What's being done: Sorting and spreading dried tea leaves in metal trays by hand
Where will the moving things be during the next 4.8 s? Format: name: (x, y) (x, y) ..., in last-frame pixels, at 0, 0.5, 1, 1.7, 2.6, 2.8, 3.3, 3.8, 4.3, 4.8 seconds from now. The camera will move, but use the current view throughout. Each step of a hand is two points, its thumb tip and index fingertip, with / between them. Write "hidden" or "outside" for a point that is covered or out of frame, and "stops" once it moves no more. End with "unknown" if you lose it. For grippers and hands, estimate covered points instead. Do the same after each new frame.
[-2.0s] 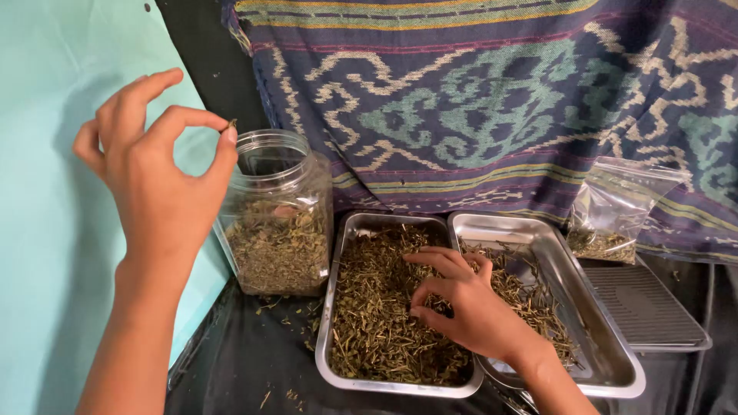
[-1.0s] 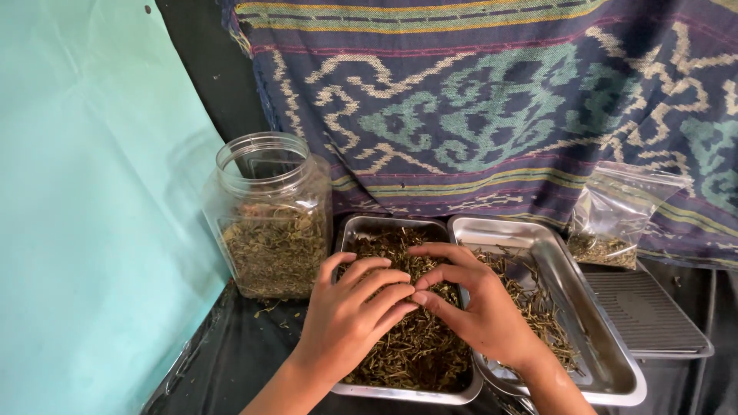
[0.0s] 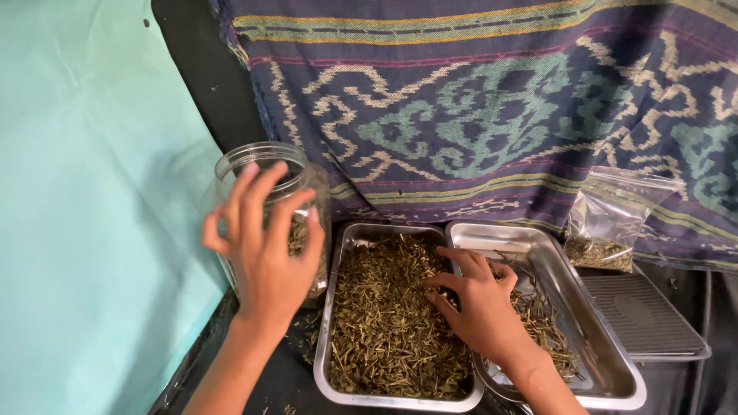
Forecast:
thin dried tea stem: hidden hidden hidden hidden (438, 333) (424, 317) (417, 307) (437, 280) hidden hidden
left hand: (309, 206)/(309, 196) (404, 300)/(402, 285) (381, 295)/(384, 279) (389, 294)/(393, 289) (394, 300)/(397, 300) (401, 304)/(404, 299) (408, 309)/(402, 309) (391, 307)/(390, 309) (392, 302)/(392, 304) (395, 302)/(392, 301)
right hand: (430, 298)/(422, 289) (422, 290)/(421, 290) (423, 310)/(436, 307) (419, 326)/(417, 324) (439, 338)/(441, 335) (429, 328)/(431, 325) (416, 320)/(415, 312) (447, 289)/(444, 283) (418, 324)/(417, 313) (411, 325)/(414, 321)

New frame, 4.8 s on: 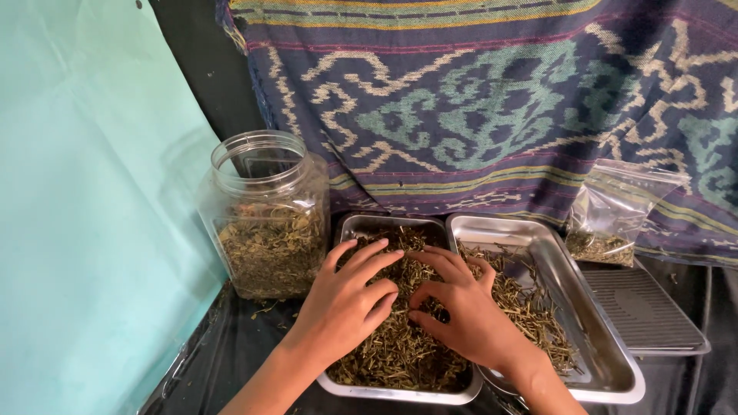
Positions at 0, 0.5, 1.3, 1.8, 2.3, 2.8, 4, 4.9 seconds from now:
thin dried tea stem: hidden (410, 307) (406, 298) (482, 256) hidden hidden hidden hidden
left hand: (394, 294)/(392, 294) (403, 306)/(402, 301) (401, 298)/(398, 294) (407, 318)/(388, 313) (394, 301)/(387, 301) (396, 304)/(392, 303) (392, 293)/(385, 291) (386, 288)/(386, 284)
right hand: (411, 318)/(414, 314) (409, 314)/(414, 310) (413, 305)/(413, 303) (478, 263)/(485, 270) (426, 322)/(425, 313) (427, 313)/(424, 312) (426, 296)/(420, 297) (410, 300)/(408, 290)

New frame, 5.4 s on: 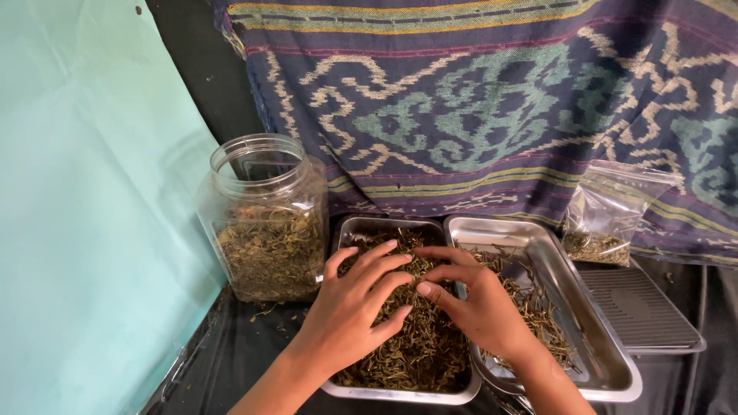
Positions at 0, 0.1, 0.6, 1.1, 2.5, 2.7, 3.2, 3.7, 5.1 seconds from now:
dried tea sprig: (417, 281) (418, 281) (416, 283) (413, 298) (410, 296) (408, 294) (410, 293) (498, 258) hidden
left hand: (411, 307)/(410, 281) (415, 310)/(411, 275) (412, 303)/(412, 270) (410, 306)/(410, 293) (402, 299)/(402, 294) (406, 299)/(401, 296) (409, 300)/(401, 299) (417, 349)/(411, 335) (391, 286)/(397, 279)
right hand: (419, 286)/(415, 290) (419, 285)/(408, 286) (414, 288)/(405, 290) (412, 302)/(408, 302) (415, 305)/(407, 279) (407, 301)/(408, 298) (411, 295)/(413, 296) (504, 265)/(500, 260) (435, 294)/(439, 299)

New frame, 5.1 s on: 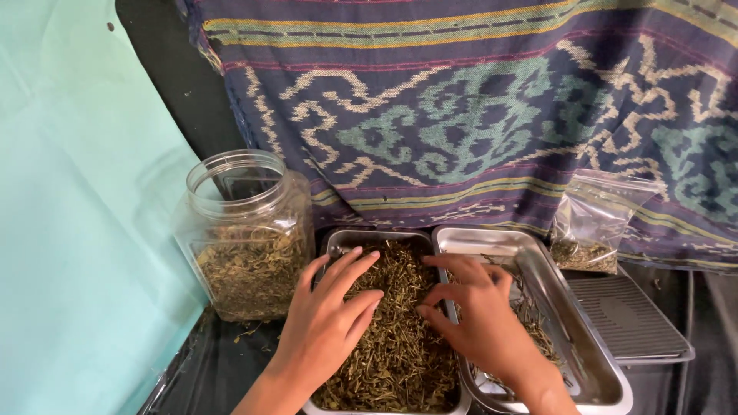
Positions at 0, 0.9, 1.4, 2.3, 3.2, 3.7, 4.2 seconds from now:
small dried tea leaf: hidden (370, 288) (362, 281) (365, 275) (253, 164) hidden hidden
small dried tea leaf: hidden hidden hidden hidden (381, 311) (398, 299) (360, 287)
left hand: (374, 305)/(380, 298) (363, 294)/(367, 288) (357, 288)/(360, 281) (359, 280)/(357, 271) (245, 168)/(248, 171) (391, 311)/(392, 298) (357, 289)/(354, 286)
right hand: (421, 312)/(424, 317) (377, 335)/(379, 334) (364, 343)/(355, 321) (368, 350)/(368, 338) (386, 318)/(382, 314) (401, 302)/(394, 301) (359, 375)/(350, 365)

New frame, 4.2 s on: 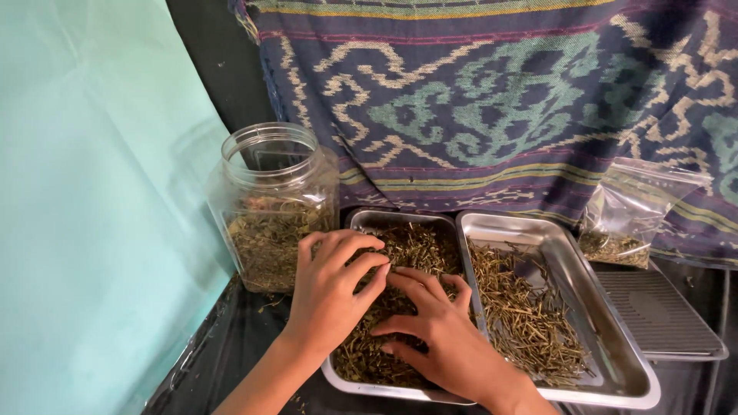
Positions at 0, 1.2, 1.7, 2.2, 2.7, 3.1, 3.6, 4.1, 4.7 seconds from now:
small dried tea leaf: (390, 263) (399, 248) (265, 134) hidden hidden hidden hidden hidden hidden
small dried tea leaf: hidden hidden hidden hidden (415, 310) (421, 303) (418, 298) (294, 110) hidden
left hand: (387, 265)/(383, 262) (397, 258)/(391, 247) (260, 137)/(265, 143) (348, 219)/(344, 222) (411, 306)/(420, 295) (420, 307)/(415, 299) (412, 297)/(410, 297) (288, 113)/(283, 126) (383, 215)/(381, 212)
right hand: (384, 349)/(376, 339) (434, 274)/(430, 275) (409, 360)/(410, 352) (402, 360)/(400, 354) (414, 320)/(412, 315) (420, 307)/(412, 306) (423, 301)/(420, 303) (460, 263)/(460, 257) (455, 380)/(454, 367)

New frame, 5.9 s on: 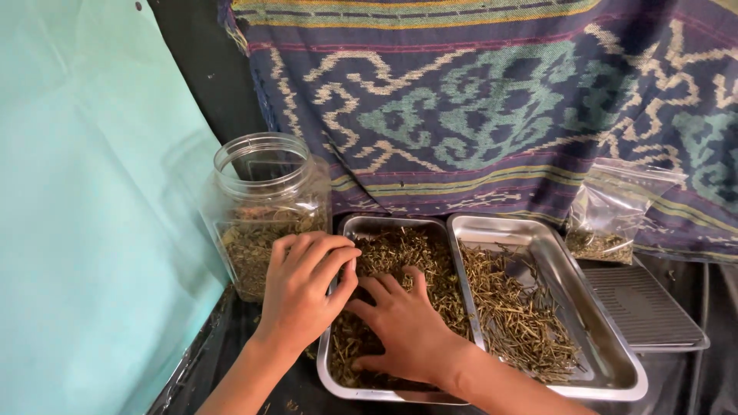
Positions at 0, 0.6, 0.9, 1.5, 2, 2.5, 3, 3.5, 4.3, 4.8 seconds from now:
thin dried tea stem: hidden hidden hidden hidden hidden hidden hidden (395, 325) (482, 254) hidden
left hand: (353, 258)/(355, 254) (358, 263)/(362, 260) (362, 266)/(364, 262) (374, 275)/(374, 265) (382, 289)/(384, 285) (386, 294)/(385, 292) (381, 288)/(380, 287) stops
right hand: (359, 368)/(349, 307) (404, 288)/(393, 272) (412, 353)/(396, 283) (425, 289)/(421, 284) (414, 339)/(419, 329) (418, 303)/(421, 299) (408, 317)/(408, 310) (401, 333)/(392, 320) (480, 264)/(488, 256) (426, 304)/(418, 292)

